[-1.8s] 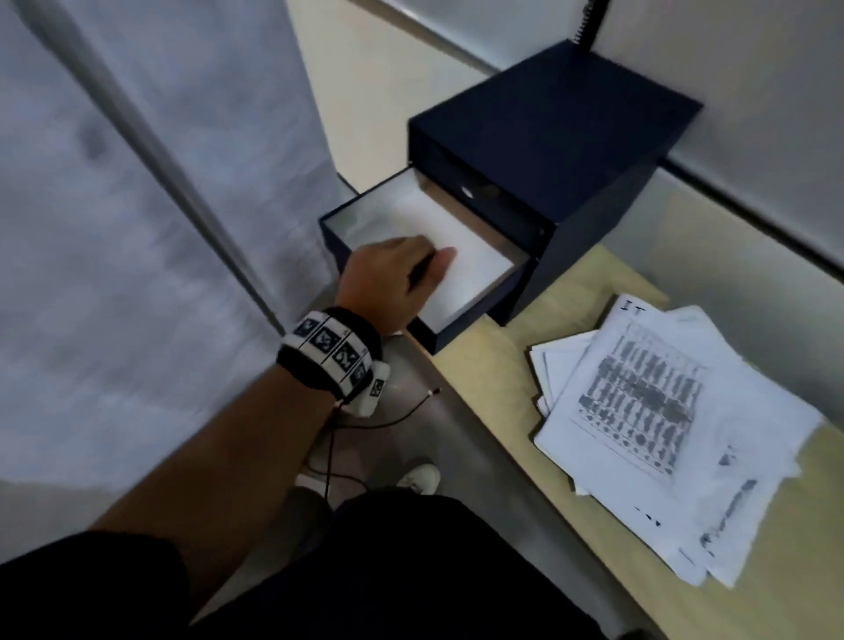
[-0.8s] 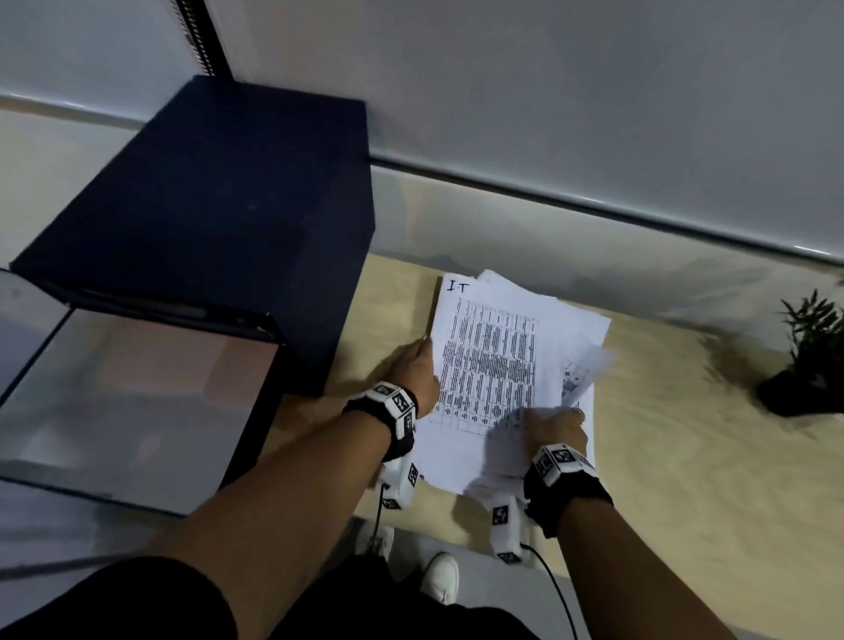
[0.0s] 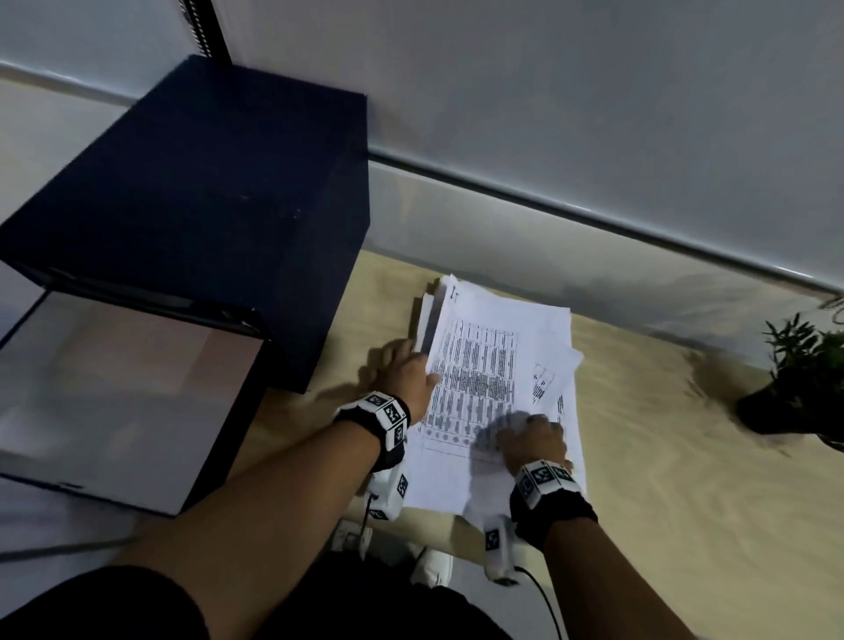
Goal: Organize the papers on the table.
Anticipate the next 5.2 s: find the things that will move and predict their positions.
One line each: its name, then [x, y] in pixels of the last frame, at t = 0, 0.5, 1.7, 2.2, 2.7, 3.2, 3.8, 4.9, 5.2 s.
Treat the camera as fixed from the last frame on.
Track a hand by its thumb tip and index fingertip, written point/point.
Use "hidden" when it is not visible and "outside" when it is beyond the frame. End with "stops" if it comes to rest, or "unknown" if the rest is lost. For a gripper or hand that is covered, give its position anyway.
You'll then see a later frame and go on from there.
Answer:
stack of printed white papers: [491, 396] [487, 403] [452, 372] [439, 357] [441, 382] [458, 400] [452, 381] [455, 292] [445, 289]
left hand: [435, 373]/[425, 362] [430, 377]/[422, 343] [368, 340]/[359, 327] [356, 331]/[347, 326] [373, 362]/[361, 359] [380, 346]/[366, 360] [397, 363]/[382, 333] [398, 288]/[384, 299] [388, 291]/[380, 291]
right hand: [504, 427]/[529, 427] [508, 425]/[520, 427] [475, 416]/[542, 411] [478, 405]/[521, 404] [615, 294]/[626, 294] [503, 396]/[518, 392] [488, 386]/[535, 371] [525, 404]/[556, 402] [486, 408]/[539, 404]

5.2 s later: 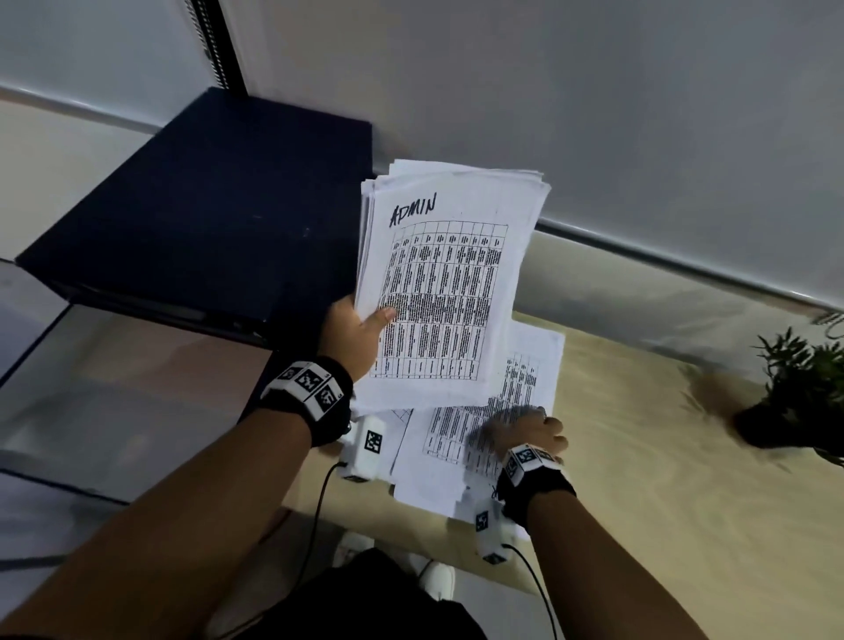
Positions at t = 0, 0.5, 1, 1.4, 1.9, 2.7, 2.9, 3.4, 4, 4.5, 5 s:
stack of printed white papers: [446, 303] [436, 292] [427, 381] [458, 390] [417, 328] [410, 285] [414, 281] [413, 273] [416, 273] [417, 308] [435, 389]
left hand: [392, 305]/[384, 305] [379, 298]/[375, 287] [386, 369]/[355, 364] [373, 348]/[367, 370] [356, 313]/[353, 301] [347, 281]/[339, 258] [350, 279]/[343, 259] [346, 273]/[341, 251] [353, 273]/[347, 252] [357, 305]/[351, 284] [373, 369]/[360, 356]
right hand: [487, 420]/[538, 417] [468, 425]/[523, 421] [582, 358]/[601, 375] [488, 403]/[506, 405] [460, 408]/[511, 413] [471, 429]/[517, 417] [437, 413]/[513, 421] [476, 436]/[543, 411] [479, 426]/[525, 421] [537, 432]/[553, 431] [630, 349]/[644, 347]

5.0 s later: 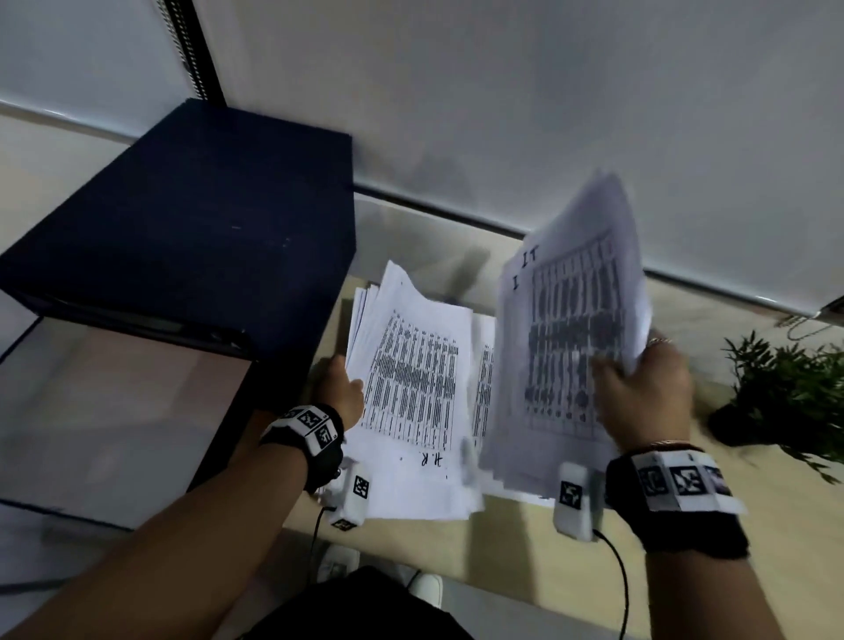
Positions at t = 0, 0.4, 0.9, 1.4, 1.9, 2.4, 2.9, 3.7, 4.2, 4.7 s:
stack of printed white papers: [417, 396] [478, 386] [435, 417] [421, 409] [450, 426] [432, 420] [446, 424] [429, 413] [479, 266] [456, 329]
left hand: [355, 378]/[342, 365] [376, 389]/[369, 394] [363, 409]/[346, 389] [358, 409]/[340, 390] [369, 406]/[369, 406] [388, 396]/[371, 398] [382, 393]/[372, 365] [392, 386]/[386, 375] [401, 294]/[392, 270] [391, 267]/[367, 242]
right hand: [604, 353]/[617, 350] [544, 379]/[555, 376] [525, 428]/[578, 427] [575, 345]/[587, 363] [495, 436]/[518, 436] [482, 413]/[494, 411] [512, 431]/[507, 432] [464, 427]/[501, 411] [518, 330]/[525, 321] [528, 298]/[566, 271]

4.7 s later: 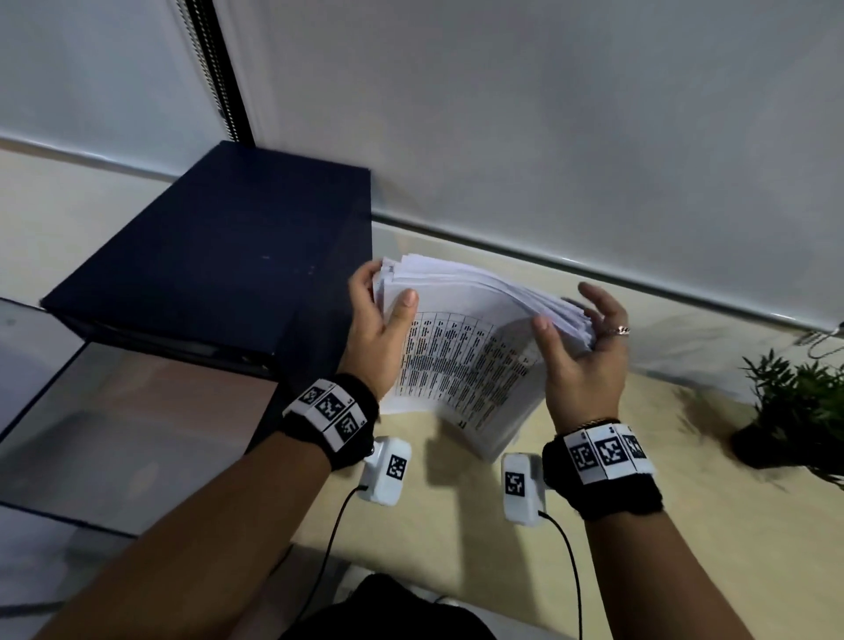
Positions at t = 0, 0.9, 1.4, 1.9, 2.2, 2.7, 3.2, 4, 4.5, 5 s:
stack of printed white papers: [472, 350] [467, 353] [469, 353] [471, 356] [474, 354] [473, 370] [476, 363] [476, 362] [477, 363] [477, 370]
left hand: [410, 292]/[388, 269] [407, 252]/[412, 241] [413, 248]/[414, 259] [451, 271]/[418, 233] [449, 307]/[422, 260] [436, 323]/[405, 289] [419, 265]/[419, 251] [438, 262]/[419, 237] [439, 258]/[423, 244] [441, 279]/[425, 275]
right hand: [541, 319]/[577, 293] [554, 299]/[564, 288] [565, 307]/[574, 297] [526, 323]/[583, 297] [539, 330]/[558, 324] [525, 349]/[547, 338] [569, 312]/[578, 316] [566, 315]/[578, 312] [562, 321]/[590, 309] [573, 319]/[573, 322]

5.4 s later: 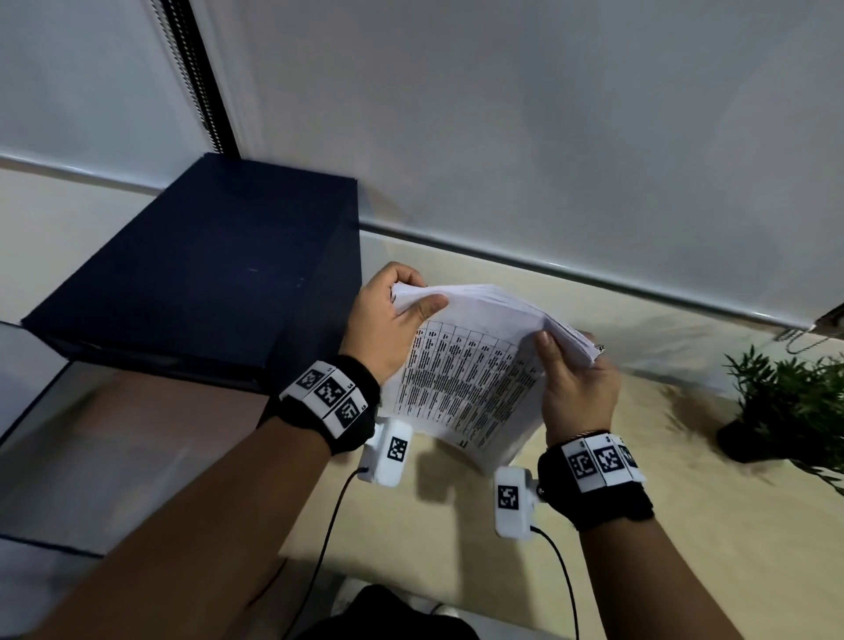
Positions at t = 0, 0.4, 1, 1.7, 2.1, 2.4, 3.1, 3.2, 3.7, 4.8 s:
stack of printed white papers: [472, 373] [478, 370] [451, 325] [477, 385] [495, 337] [476, 365] [478, 363] [478, 364] [483, 365] [485, 370]
left hand: [445, 295]/[423, 286] [438, 313]/[412, 276] [388, 305]/[383, 300] [431, 333]/[375, 283] [419, 306]/[409, 291] [413, 319]/[404, 297] [427, 275]/[423, 251] [431, 277]/[429, 251] [433, 275]/[440, 261] [443, 270]/[433, 254]
right hand: [541, 336]/[549, 322] [537, 346]/[538, 359] [508, 363]/[574, 389] [530, 371]/[529, 359] [546, 360]/[549, 357] [526, 365]/[554, 344] [550, 336]/[557, 335] [554, 335]/[562, 326] [561, 325]/[563, 319] [572, 323]/[610, 318]

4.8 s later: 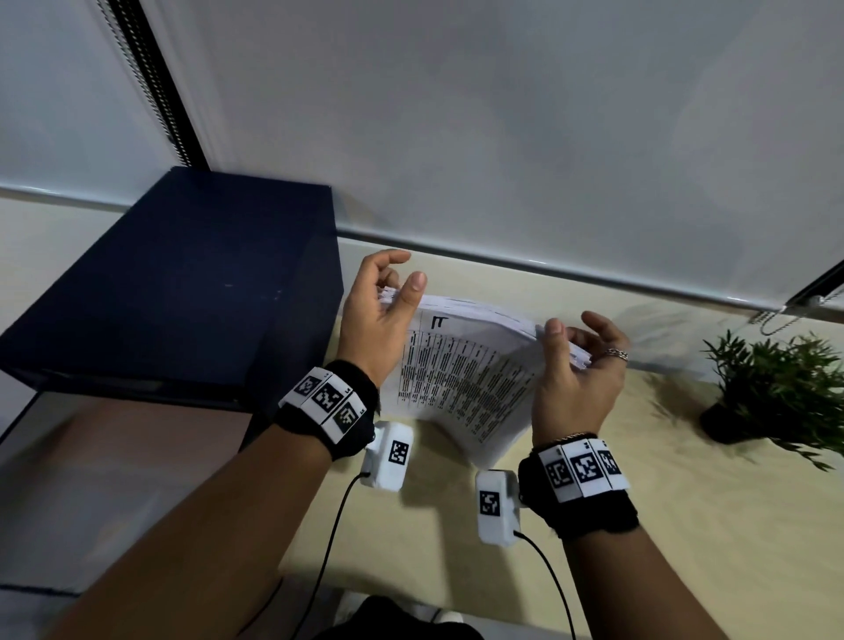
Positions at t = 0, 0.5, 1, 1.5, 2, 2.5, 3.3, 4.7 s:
stack of printed white papers: [468, 373] [470, 374] [466, 379] [466, 378] [469, 375] [477, 377] [475, 391] [464, 367]
left hand: [420, 276]/[410, 259] [384, 304]/[390, 296] [344, 311]/[367, 289] [355, 321]/[362, 286] [349, 300]/[396, 298] [370, 321]/[415, 317] [429, 388]/[406, 355] [426, 342]/[415, 327]
right hand: [551, 321]/[588, 314] [519, 357]/[547, 346] [513, 367]/[552, 333] [512, 371]/[555, 331] [508, 375]/[547, 339] [514, 366]/[530, 352] [504, 381]/[536, 355] [520, 356]/[534, 341]

